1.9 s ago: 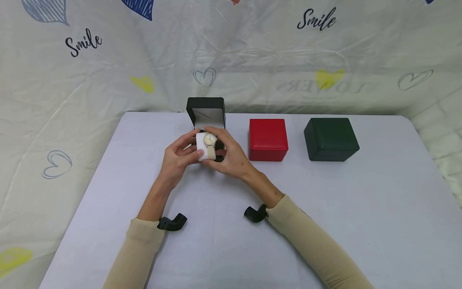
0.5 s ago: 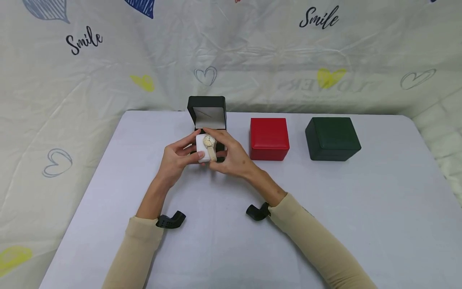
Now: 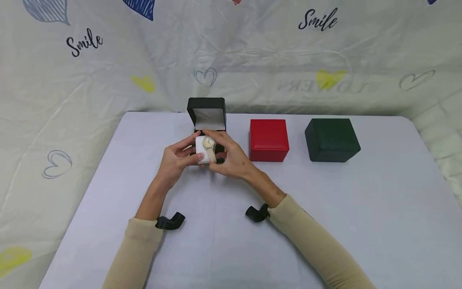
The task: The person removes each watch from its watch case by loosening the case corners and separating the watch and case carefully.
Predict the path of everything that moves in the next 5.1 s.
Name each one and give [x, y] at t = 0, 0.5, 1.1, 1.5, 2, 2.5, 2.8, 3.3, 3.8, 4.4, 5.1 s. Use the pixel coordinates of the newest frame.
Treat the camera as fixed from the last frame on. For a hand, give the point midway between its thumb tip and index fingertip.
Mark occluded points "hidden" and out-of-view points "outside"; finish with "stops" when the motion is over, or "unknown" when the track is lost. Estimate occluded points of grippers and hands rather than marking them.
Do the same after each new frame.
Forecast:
gold watch with cream strap: [209, 144] [209, 145] [209, 146] [209, 145] [210, 145] [214, 143] [218, 140] [219, 137] stops
white watch cushion: [204, 150] [204, 150] [205, 150] [204, 151] [204, 149] [203, 147] [202, 145] [204, 145] [206, 143] [206, 140] [205, 138]
right hand: [212, 147] [213, 147] [213, 148] [214, 147] [212, 145] [215, 138] [219, 134] [222, 128] stops

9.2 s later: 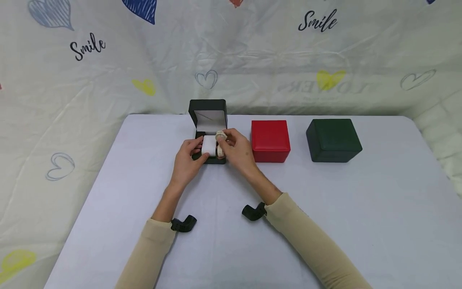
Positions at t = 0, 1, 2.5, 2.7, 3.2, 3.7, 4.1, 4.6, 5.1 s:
gold watch with cream strap: [220, 139] [221, 139] [218, 138] [218, 139] [217, 142] [212, 148] [210, 152] [208, 156] [205, 159]
left hand: [211, 146] [212, 146] [206, 143] [211, 145] [220, 155] [220, 162] [218, 166] [216, 172] [212, 175]
right hand: [224, 137] [224, 137] [222, 136] [221, 136] [221, 139] [218, 144] [216, 147] [215, 152] [213, 155]

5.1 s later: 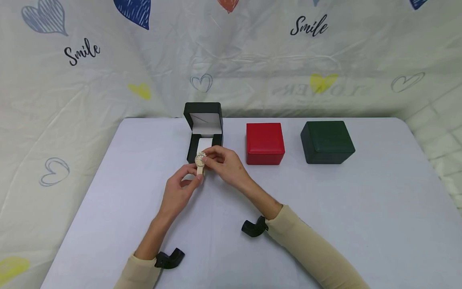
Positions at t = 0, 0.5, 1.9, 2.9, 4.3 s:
gold watch with cream strap: [200, 162] [198, 165] [191, 178] stops
left hand: [207, 178] [204, 179] [195, 184] stops
right hand: [208, 158] [206, 162] [199, 175] stops

